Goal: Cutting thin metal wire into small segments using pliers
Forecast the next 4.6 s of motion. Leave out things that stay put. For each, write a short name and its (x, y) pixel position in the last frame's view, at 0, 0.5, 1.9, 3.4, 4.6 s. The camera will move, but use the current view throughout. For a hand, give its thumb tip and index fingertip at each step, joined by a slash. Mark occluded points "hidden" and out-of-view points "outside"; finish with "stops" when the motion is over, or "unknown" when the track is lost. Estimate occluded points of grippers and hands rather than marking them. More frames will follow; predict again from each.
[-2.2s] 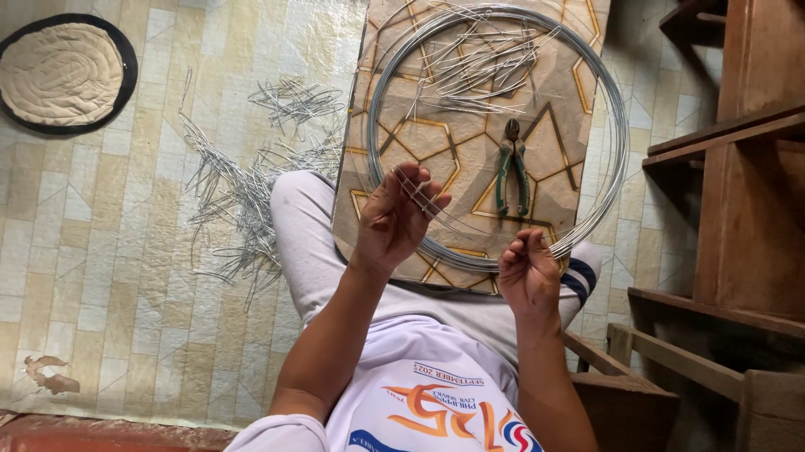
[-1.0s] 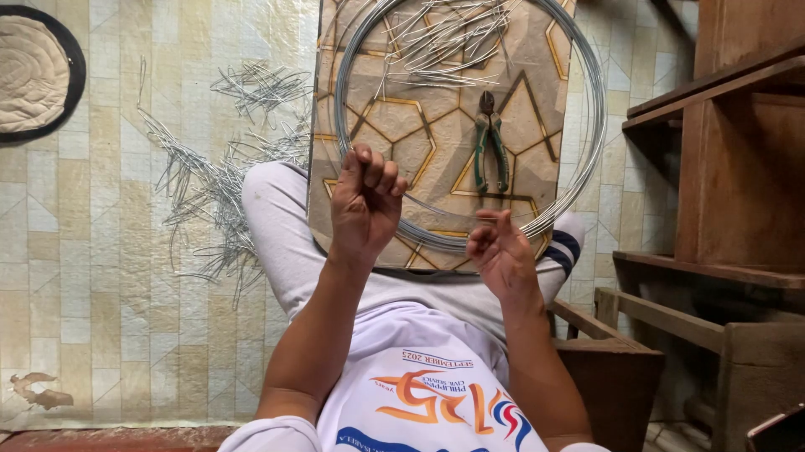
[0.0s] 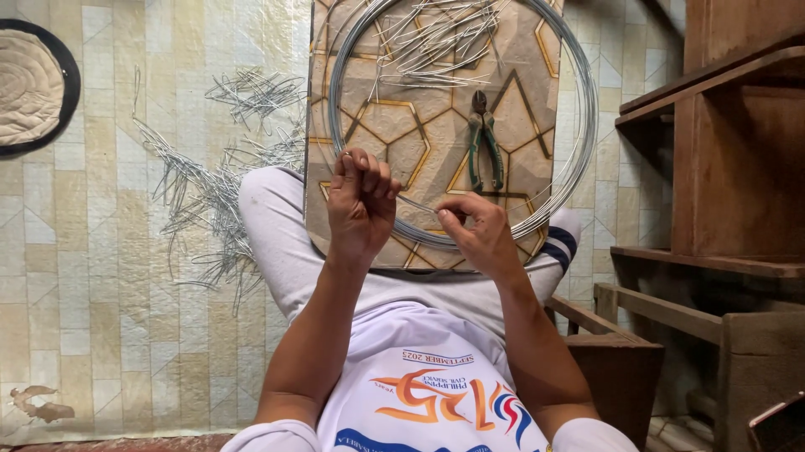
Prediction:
small bunch of short wire pieces: (398, 195) (398, 197) (392, 164) (401, 170) (401, 170)
long curved silver wire strand: (448, 213) (447, 212) (462, 225) (466, 212) (457, 218)
left hand: (344, 155)/(361, 165) (347, 160)/(363, 169) (442, 167)/(441, 162) (451, 217)/(450, 216) (444, 220)/(449, 216)
right hand: (438, 214)/(433, 209) (438, 210)/(434, 209) (437, 219)/(434, 212) (455, 217)/(494, 208) (471, 211)/(474, 214)

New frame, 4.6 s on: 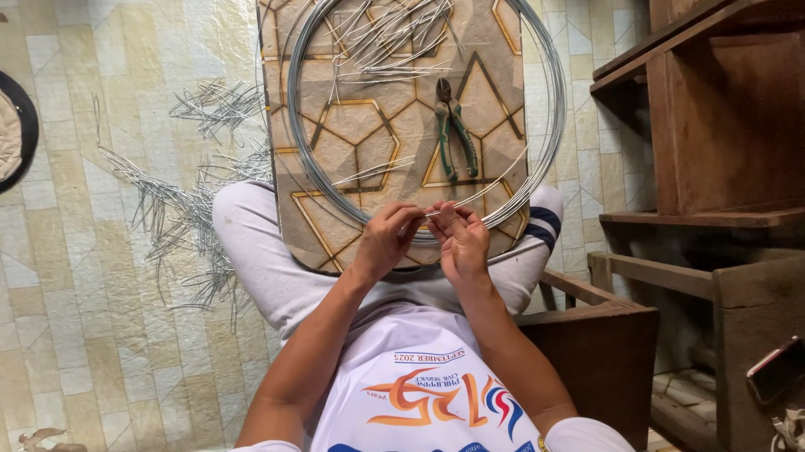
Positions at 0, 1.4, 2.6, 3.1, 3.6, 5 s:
long curved silver wire strand: (435, 213) (457, 208) (451, 211) (449, 211) (449, 211) (463, 208)
left hand: (421, 218)/(426, 214) (452, 229)/(429, 223) (420, 221)/(410, 236) (421, 218)/(411, 227) (413, 229)/(413, 231) (444, 224)/(448, 212)
right hand: (450, 204)/(453, 206) (478, 190)/(482, 191) (480, 190)/(484, 190) (482, 188)/(483, 189) (481, 187)/(484, 187) (471, 203)/(474, 204)

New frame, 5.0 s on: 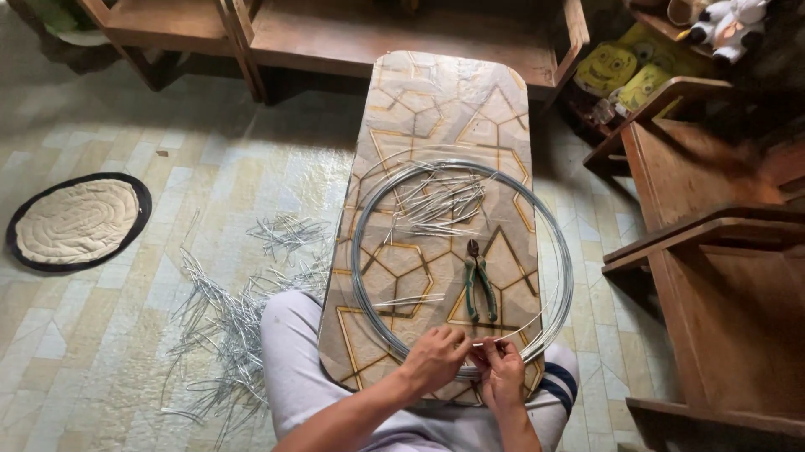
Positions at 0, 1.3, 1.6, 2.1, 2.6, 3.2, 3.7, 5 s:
long curved silver wire strand: (481, 343) (454, 335) stops
left hand: (462, 353)/(468, 343) (446, 337)/(446, 334) (446, 339)/(445, 335) (452, 340)/(446, 338) (448, 343)/(447, 339) (446, 345)/(447, 340) (448, 343)/(448, 341) (444, 342)/(437, 341)
right hand: (488, 341)/(491, 343) (456, 339)/(457, 333) (457, 339)/(457, 334) (461, 345)/(456, 338) (458, 343)/(457, 337) (456, 343)/(456, 337) (459, 343)/(457, 339) (470, 320)/(476, 316)

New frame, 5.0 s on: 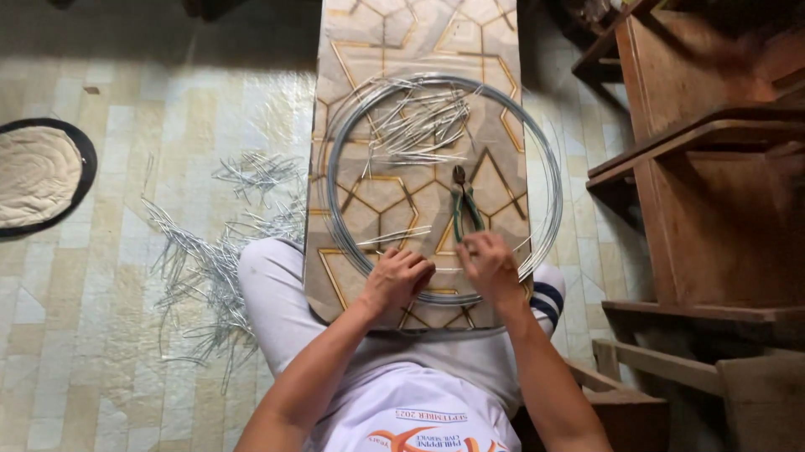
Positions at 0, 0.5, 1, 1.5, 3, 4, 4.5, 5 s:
green-handled cutting pliers: (464, 205) (461, 199) (474, 242) (477, 321) (471, 309) stops
right hand: (458, 248)/(464, 244) (447, 222)/(464, 220) (481, 253)/(479, 258) (482, 331)/(481, 336) (475, 319)/(474, 324) (475, 321)/(471, 321) (471, 324)/(469, 321) (453, 324)/(462, 324)

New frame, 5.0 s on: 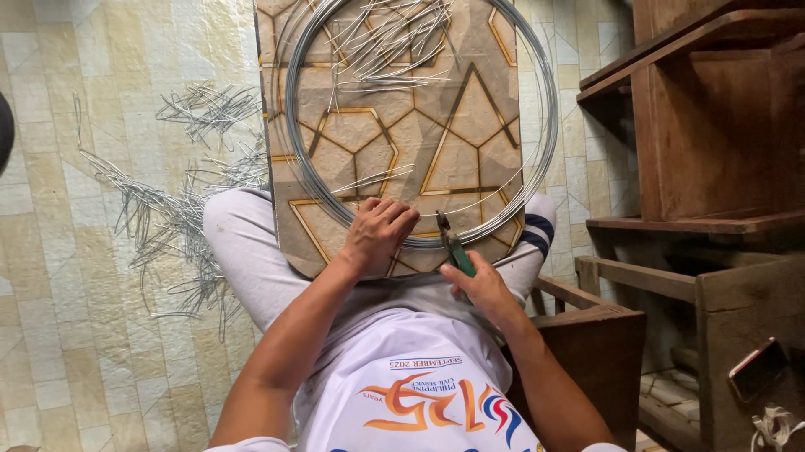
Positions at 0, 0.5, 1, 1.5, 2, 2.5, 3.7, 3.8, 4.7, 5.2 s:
green-handled cutting pliers: (457, 251) (453, 258) (451, 266) (452, 264) (453, 267) (490, 200) (467, 155) stops
long curved silver wire strand: (434, 215) (434, 222) (459, 231) (461, 232) (464, 215) (459, 208) (463, 217) stops
left hand: (415, 217)/(416, 216) (417, 229)/(417, 223) (457, 228)/(451, 224) (458, 230)/(454, 227) (457, 226)/(454, 226) (436, 228)/(437, 222) (398, 179)/(407, 152) (404, 182)/(409, 153) (413, 163)/(423, 163) (437, 206)/(441, 208)
right hand: (442, 271)/(451, 268) (435, 282)/(448, 279) (435, 280)/(449, 278) (439, 275)/(451, 280) (440, 278)/(449, 277) (477, 216)/(501, 197) (501, 178)/(491, 180) (501, 178)/(492, 180) (500, 178)/(491, 180) (483, 176)/(477, 179)

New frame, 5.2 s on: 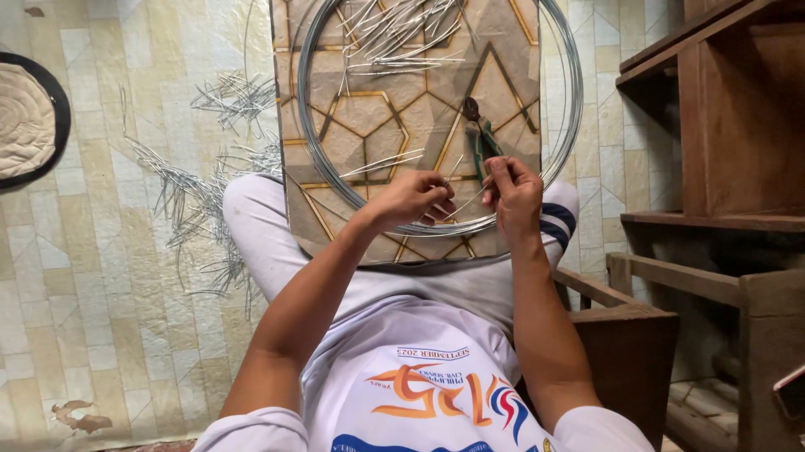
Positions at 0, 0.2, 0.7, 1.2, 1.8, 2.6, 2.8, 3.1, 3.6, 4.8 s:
long curved silver wire strand: (469, 201) (471, 197) (468, 175) (469, 176) (472, 181) (473, 185) stops
left hand: (448, 191)/(453, 193) (453, 192)/(460, 193) (459, 197)/(464, 198) (460, 201)/(464, 201) (460, 202)/(466, 203) (459, 203)/(466, 203) (458, 203)/(466, 202) (460, 202)/(467, 204) (462, 207)/(467, 209) (454, 206)/(458, 214)

